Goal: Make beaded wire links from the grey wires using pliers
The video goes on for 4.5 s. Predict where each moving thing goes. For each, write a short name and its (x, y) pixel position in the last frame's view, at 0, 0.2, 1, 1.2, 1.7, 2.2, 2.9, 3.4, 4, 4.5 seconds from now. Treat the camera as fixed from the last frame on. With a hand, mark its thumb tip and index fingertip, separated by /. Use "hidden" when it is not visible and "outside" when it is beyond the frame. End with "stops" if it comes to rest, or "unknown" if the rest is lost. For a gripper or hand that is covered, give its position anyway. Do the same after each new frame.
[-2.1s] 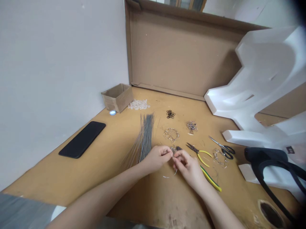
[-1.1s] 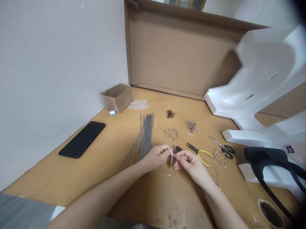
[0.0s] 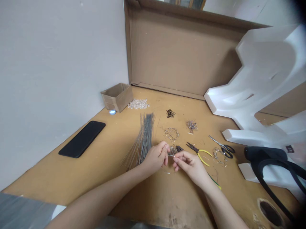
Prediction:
left hand: (168, 146)/(169, 153) (168, 145)/(169, 152) (170, 148)/(172, 154) (170, 148)/(172, 154) (176, 152)/(173, 155) (176, 155)/(176, 159) (176, 155)/(174, 159) (171, 145)/(172, 153) (171, 146)/(172, 153) (169, 143)/(168, 149)

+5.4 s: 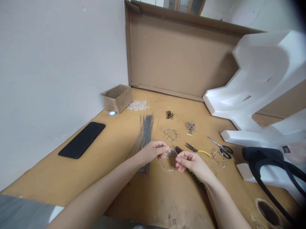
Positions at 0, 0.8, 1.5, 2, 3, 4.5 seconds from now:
thin silver wire loop: (168, 159) (171, 158) (171, 157) (170, 152) (151, 132) (169, 157)
left hand: (170, 147)/(169, 153) (172, 153)/(171, 155) (172, 150)/(173, 153) (168, 145)/(169, 147) (154, 130)/(156, 131) (172, 155)/(170, 155)
right hand: (177, 159)/(177, 161) (178, 153)/(177, 152) (178, 152)/(177, 153) (185, 146)/(181, 149) (172, 149)/(174, 152) (178, 151)/(175, 147)

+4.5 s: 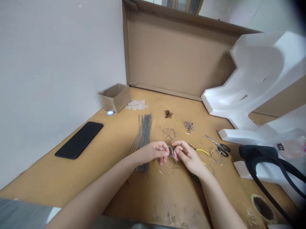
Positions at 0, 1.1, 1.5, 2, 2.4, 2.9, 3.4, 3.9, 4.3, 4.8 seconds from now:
thin silver wire loop: (167, 156) (168, 159) (168, 158) (168, 157) (168, 157) (168, 157) (168, 152) (165, 147) (159, 140) (157, 136)
large green and yellow pliers: (193, 169) (193, 169) (193, 169) (193, 169) (193, 169) (193, 169) (193, 169) (191, 162) (183, 164) (185, 163)
left hand: (170, 154)/(168, 154) (171, 153)/(173, 155) (170, 151)/(169, 155) (169, 146)/(168, 151) (170, 149)/(169, 154) (170, 148)/(169, 154) (168, 145)/(166, 149) (164, 140)/(164, 144) (158, 133)/(157, 137) (157, 132)/(157, 136)
right hand: (176, 150)/(174, 146) (178, 148)/(176, 143) (177, 148)/(175, 144) (178, 148)/(175, 142) (179, 148)/(176, 142) (179, 148)/(177, 142) (188, 160)/(188, 151) (196, 169)/(192, 158) (185, 170)/(172, 156) (188, 173)/(178, 167)

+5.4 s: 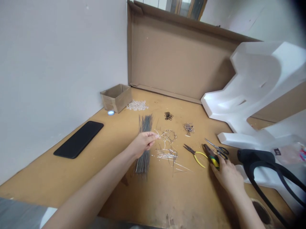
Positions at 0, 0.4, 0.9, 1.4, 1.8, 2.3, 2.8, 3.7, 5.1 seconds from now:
thin silver wire loop: (162, 140) (164, 144) (163, 144) (162, 141) (162, 141) (162, 142) (162, 142) (165, 142) (167, 152)
yellow needle-nose pliers: (196, 154) (196, 155) (200, 151) (175, 158) (175, 157) (175, 158) (176, 157) (180, 158) (181, 161)
left hand: (160, 136)/(159, 139) (162, 138)/(160, 142) (162, 138)/(161, 142) (160, 136)/(159, 139) (161, 137)/(160, 140) (161, 136)/(159, 140) (161, 136)/(161, 140) (162, 138)/(161, 141) (167, 147)/(167, 152)
right hand: (214, 163)/(219, 157) (199, 161)/(198, 150) (201, 155)/(196, 151) (175, 160)/(173, 163) (175, 159)/(175, 165) (175, 159)/(177, 167) (176, 159)/(180, 168) (179, 160)/(181, 169) (182, 162)/(185, 171)

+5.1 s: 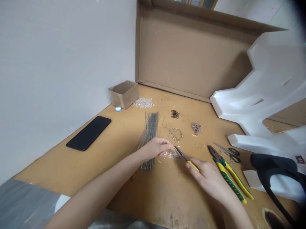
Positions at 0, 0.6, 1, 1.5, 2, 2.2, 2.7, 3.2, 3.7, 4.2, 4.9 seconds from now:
right hand: (189, 163)/(191, 173) (189, 163)/(191, 173) (188, 164)/(191, 174) (191, 163)/(192, 172) (193, 168)/(196, 179) (190, 168)/(195, 179) (190, 167)/(190, 171) (189, 167)/(189, 164) (192, 167)/(191, 165) (193, 166)/(192, 169) (191, 166)/(191, 166)

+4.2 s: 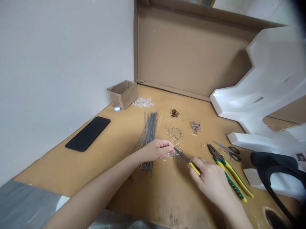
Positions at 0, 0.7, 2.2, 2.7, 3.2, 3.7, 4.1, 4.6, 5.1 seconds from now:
thin silver wire loop: (175, 151) (175, 151) (170, 154) stops
yellow needle-nose pliers: (190, 163) (190, 163) (198, 156) (189, 162) stops
left hand: (175, 148)/(174, 154) (174, 147)/(174, 153) (168, 145)/(168, 151) (170, 148)/(170, 155) (171, 146)/(171, 153) stops
right hand: (192, 165)/(192, 168) (191, 166)/(190, 165) (198, 159)/(194, 153) (191, 165)/(184, 159) (191, 166)/(183, 159) (192, 167)/(188, 164) (192, 164)/(186, 161) (192, 167)/(187, 163) (192, 167)/(190, 170)

